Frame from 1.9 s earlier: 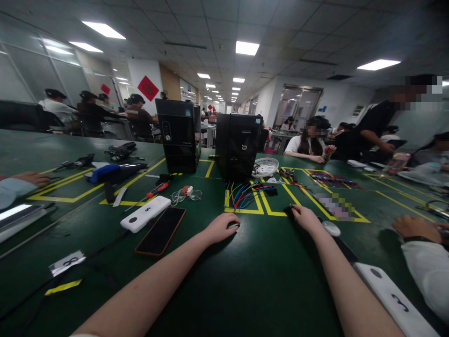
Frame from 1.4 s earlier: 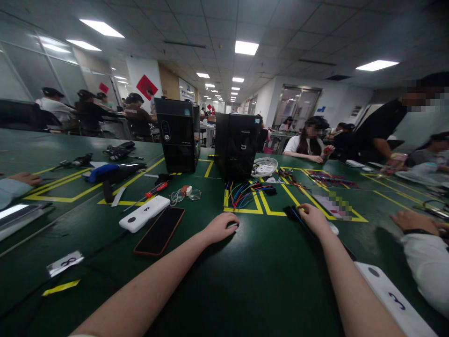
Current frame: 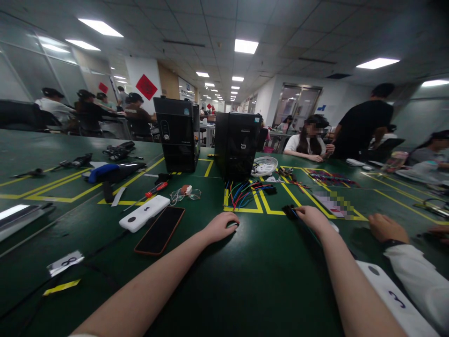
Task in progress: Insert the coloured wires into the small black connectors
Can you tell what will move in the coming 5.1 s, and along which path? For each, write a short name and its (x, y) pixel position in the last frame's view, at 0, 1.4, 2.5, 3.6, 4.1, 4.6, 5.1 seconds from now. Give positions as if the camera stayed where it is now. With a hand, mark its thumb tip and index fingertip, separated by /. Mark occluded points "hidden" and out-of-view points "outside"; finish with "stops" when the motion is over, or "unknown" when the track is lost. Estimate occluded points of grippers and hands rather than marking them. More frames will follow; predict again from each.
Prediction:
small black connector: (288, 211) (289, 210) (232, 226) (233, 226) (234, 223) (232, 218) (233, 217)
bunch of short coloured wires: (302, 223) (298, 217) hidden (267, 234) (266, 224) (266, 220) (263, 220)
left hand: (237, 227)/(240, 224) (237, 227)/(240, 224) (233, 213)/(236, 216) (233, 215)/(237, 217) (233, 213)/(237, 215) (236, 223)/(239, 214) (234, 221)/(236, 211)
right hand: (297, 212)/(293, 211) (299, 206)/(295, 205) (241, 226)/(235, 219) (239, 228)/(233, 224) (242, 223)/(235, 217) (240, 220)/(236, 219) (238, 226)/(233, 226)

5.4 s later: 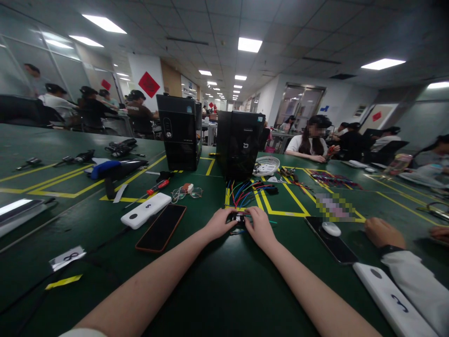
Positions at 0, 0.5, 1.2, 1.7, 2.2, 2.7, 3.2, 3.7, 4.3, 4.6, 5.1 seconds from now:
small black connector: (237, 218) (239, 220) (235, 219) (238, 222) (238, 221) (234, 218) (234, 217) (237, 219) (237, 220) (239, 223) (260, 221)
bunch of short coloured wires: (270, 222) (271, 221) (238, 235) (243, 245) (242, 244) (241, 240) (238, 236) (254, 254) (242, 245) (252, 213) (265, 213)
left hand: (236, 222)/(238, 212) (236, 223)/(239, 213) (237, 224)/(238, 212) (241, 229)/(244, 217) (239, 227)/(240, 215) (235, 222)/(234, 212) (235, 222)/(234, 212) (236, 224)/(236, 214) (236, 224)/(236, 213) (239, 228)/(239, 217) (238, 227)/(243, 217)
right hand: (246, 219)/(243, 215) (249, 218)/(244, 217) (242, 223)/(238, 220) (246, 220)/(241, 218) (250, 215)/(246, 215) (249, 241)/(238, 234) (248, 233)/(242, 234) (249, 222)/(243, 223) (250, 251)/(250, 249) (253, 220)/(252, 218) (264, 217)/(265, 218)

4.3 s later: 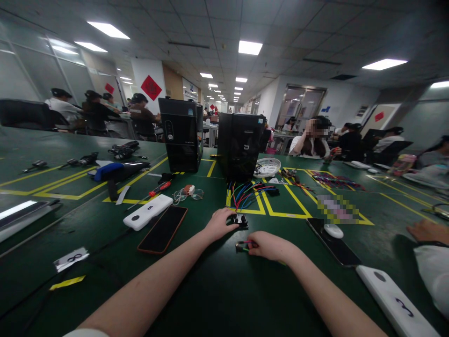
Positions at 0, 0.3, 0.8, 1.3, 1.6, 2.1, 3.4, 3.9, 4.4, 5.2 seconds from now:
small black connector: (239, 222) (240, 224) (262, 223) (289, 219) (286, 219) (294, 219) (295, 215) stops
bunch of short coloured wires: (244, 246) (254, 214) (267, 214) (293, 214) (293, 214) hidden (297, 209) (301, 218) (305, 228) (306, 228)
left hand: (238, 225)/(237, 215) (240, 230)/(240, 218) (240, 229)/(244, 218) (240, 228)/(244, 223) unknown
right hand: (251, 253)/(252, 251) (255, 222)/(254, 219) (265, 218)/(266, 220) (287, 221)/(289, 211) (291, 223)/(290, 212) (295, 210)/(305, 220) (300, 213)/(296, 209) (300, 214)/(296, 209) (295, 211)/(294, 211) (305, 214)/(302, 209)

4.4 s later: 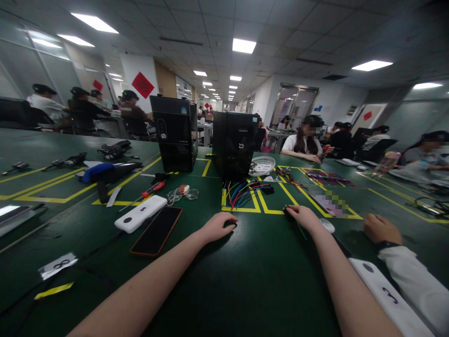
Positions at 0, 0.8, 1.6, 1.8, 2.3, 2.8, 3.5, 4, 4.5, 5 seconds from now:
small black connector: (289, 213) (289, 213) (290, 213) (289, 213) (289, 212) (240, 226) (232, 227) (231, 226) (232, 222) (231, 221)
bunch of short coloured wires: (298, 225) (299, 225) (299, 226) (298, 225) (298, 225) (259, 240) (249, 244) (241, 234) (265, 219) (265, 222)
right hand: (288, 208)/(288, 208) (298, 210)/(295, 206) (300, 208)/(296, 206) (299, 212)/(295, 208) (299, 214)/(292, 211) (250, 223)/(243, 221) (236, 235)/(230, 221) (235, 236)/(230, 223) (242, 226)/(234, 221) (238, 222)/(235, 222)

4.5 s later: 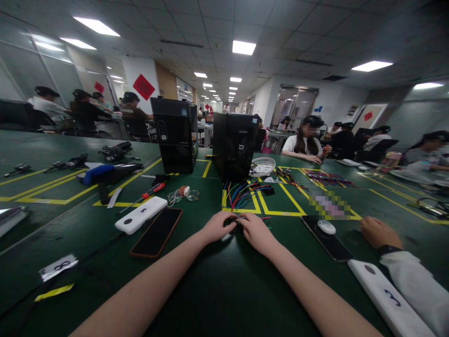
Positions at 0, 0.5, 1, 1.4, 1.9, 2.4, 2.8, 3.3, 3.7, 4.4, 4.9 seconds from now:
bunch of short coloured wires: (265, 220) (265, 223) (263, 223) (242, 237) (242, 237) (243, 236) (238, 236) (238, 240) (236, 238) hidden hidden
right hand: (243, 227)/(235, 222) (238, 223)/(235, 223) (235, 233)/(233, 231) (245, 222)/(240, 219) (245, 219)/(241, 220) (249, 216)/(244, 215) (240, 225)/(236, 220) (242, 218)/(239, 219) (239, 229)/(235, 229) (243, 228)/(241, 228) (244, 226)/(247, 221)

